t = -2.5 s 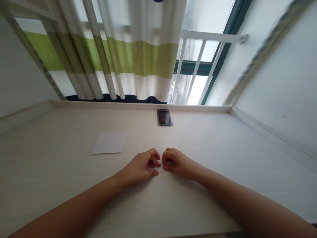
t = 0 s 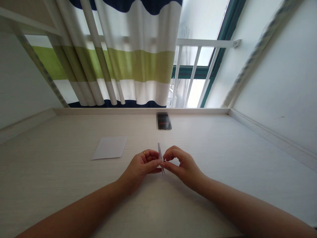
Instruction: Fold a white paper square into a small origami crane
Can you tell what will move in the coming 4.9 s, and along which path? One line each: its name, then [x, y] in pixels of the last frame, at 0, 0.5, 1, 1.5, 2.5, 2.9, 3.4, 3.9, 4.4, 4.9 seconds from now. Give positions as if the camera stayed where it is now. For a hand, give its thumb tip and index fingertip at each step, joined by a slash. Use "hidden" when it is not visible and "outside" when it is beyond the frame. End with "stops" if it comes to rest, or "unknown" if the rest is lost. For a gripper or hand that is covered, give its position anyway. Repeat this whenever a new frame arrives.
folded white origami paper: [161, 159] [160, 159] [160, 157] [159, 158] [159, 161] [160, 163] [160, 164] stops
left hand: [162, 160]/[160, 156] [162, 160]/[162, 156] [162, 162]/[162, 150] [163, 163]/[163, 152] [162, 164]/[164, 155] [163, 165]/[166, 156] [161, 167]/[163, 155] stops
right hand: [162, 163]/[164, 161] [162, 162]/[160, 162] [167, 159]/[161, 158] [167, 162]/[163, 162] [167, 161]/[162, 161] [165, 161]/[165, 163] [165, 162]/[164, 164] [165, 162]/[163, 163] [165, 164]/[163, 165] [166, 165]/[163, 168]

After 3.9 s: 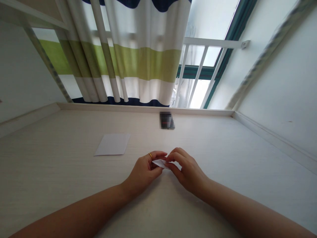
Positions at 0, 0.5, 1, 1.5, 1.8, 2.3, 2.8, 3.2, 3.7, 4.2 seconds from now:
left hand: [163, 167]/[167, 154] [162, 168]/[168, 156] [163, 168]/[169, 158] [165, 167]/[168, 161] [165, 166]/[166, 159] [166, 166]/[166, 159] [166, 165]/[166, 159] [167, 164]/[166, 160] [167, 162]/[165, 160] [166, 164]/[164, 163]

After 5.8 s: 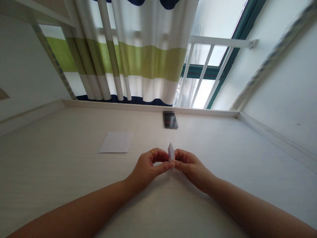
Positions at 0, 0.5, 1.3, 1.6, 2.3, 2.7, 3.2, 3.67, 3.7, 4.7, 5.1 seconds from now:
folded white origami paper: [171, 157] [171, 158] [172, 163] [172, 162] [170, 162] [170, 161] [170, 162] [168, 168] stops
left hand: [174, 164]/[169, 159] [171, 161]/[167, 157] [173, 165]/[168, 163] [172, 163]/[167, 160] [171, 161]/[169, 157] [169, 160]/[169, 157] [170, 160]/[169, 152] [174, 161]/[172, 162] [175, 161]/[172, 162] [173, 157]/[172, 164] [168, 151]/[169, 159]
right hand: [171, 161]/[174, 161] [170, 162]/[173, 162] [169, 168]/[169, 167] [170, 167]/[168, 165] [169, 164]/[169, 165] [169, 163]/[169, 165] [169, 164]/[171, 166] [168, 168]/[172, 170] [168, 168]/[172, 170] [167, 167]/[172, 172] [166, 169]/[172, 173]

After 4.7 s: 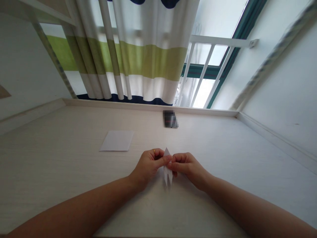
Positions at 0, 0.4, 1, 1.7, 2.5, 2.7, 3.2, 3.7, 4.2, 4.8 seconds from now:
folded white origami paper: [167, 167] [167, 167] [170, 156] [172, 162] [170, 163] [171, 165] [170, 165] [171, 167] [166, 160] [171, 159]
left hand: [173, 155]/[172, 162] [168, 150]/[169, 157] [163, 145]/[165, 147] [174, 163]/[169, 161] [175, 159]/[171, 158] [176, 162]/[169, 161] [175, 163]/[166, 162] [173, 161]/[168, 160] [168, 152]/[163, 148] [168, 154]/[172, 151]
right hand: [167, 165]/[172, 170] [166, 167]/[172, 171] [172, 155]/[173, 159] [173, 158]/[173, 155] [174, 156]/[179, 161] [173, 158]/[179, 163] [172, 159]/[174, 161] [172, 157]/[176, 161] [173, 162]/[168, 159] [174, 156]/[172, 157]

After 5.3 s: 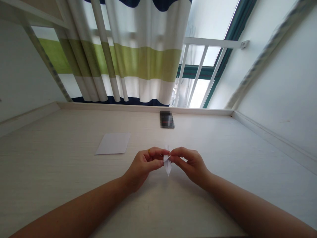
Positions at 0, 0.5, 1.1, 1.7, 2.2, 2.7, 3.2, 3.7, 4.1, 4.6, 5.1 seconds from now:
folded white origami paper: [167, 161] [168, 161] [168, 158] [167, 159] [168, 161] [167, 162] [167, 162] [169, 161] [166, 157] [166, 153] [167, 159]
left hand: [166, 162]/[170, 152] [167, 157]/[167, 155] [168, 159]/[165, 159] [168, 159]/[161, 152] [169, 160]/[164, 156] [167, 155]/[166, 158] [167, 154]/[166, 160] [171, 158]/[168, 162] [168, 156]/[166, 155] [171, 157]/[170, 163] [165, 153]/[163, 159]
right hand: [171, 157]/[169, 158] [172, 156]/[171, 158] [172, 157]/[174, 160] [170, 157]/[175, 153] [169, 158]/[177, 150] [167, 159]/[174, 152] [168, 160]/[175, 150] [170, 157]/[177, 148] [169, 157]/[175, 148] [174, 158]/[171, 160] [177, 162]/[167, 158]

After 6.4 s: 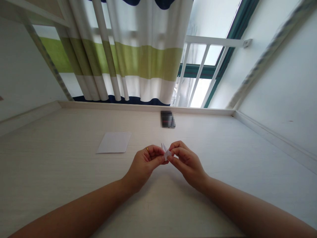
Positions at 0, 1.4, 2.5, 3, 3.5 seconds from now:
left hand: [168, 156]/[165, 154] [169, 157]/[161, 151] [161, 147]/[166, 160] [167, 152]/[166, 157] [169, 156]/[167, 155]
right hand: [170, 157]/[168, 159] [168, 160]/[175, 152] [169, 163]/[174, 154] [169, 156]/[170, 156] [172, 155]/[170, 157]

